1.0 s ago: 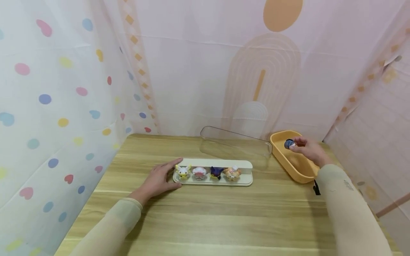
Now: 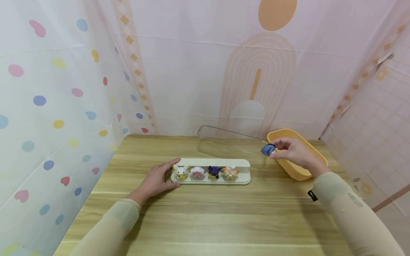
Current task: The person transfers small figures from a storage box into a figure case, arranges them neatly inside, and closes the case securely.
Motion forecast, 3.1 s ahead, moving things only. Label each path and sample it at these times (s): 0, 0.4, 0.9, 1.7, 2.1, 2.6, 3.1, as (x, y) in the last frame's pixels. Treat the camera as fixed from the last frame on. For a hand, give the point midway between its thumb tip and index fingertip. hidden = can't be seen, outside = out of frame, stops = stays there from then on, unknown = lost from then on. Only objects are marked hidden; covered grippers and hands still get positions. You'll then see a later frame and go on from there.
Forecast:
small blue figure: (268, 150) (252, 167) (243, 174) stops
right hand: (260, 151) (243, 168) (235, 177) (232, 180) (235, 178) (250, 157) unknown

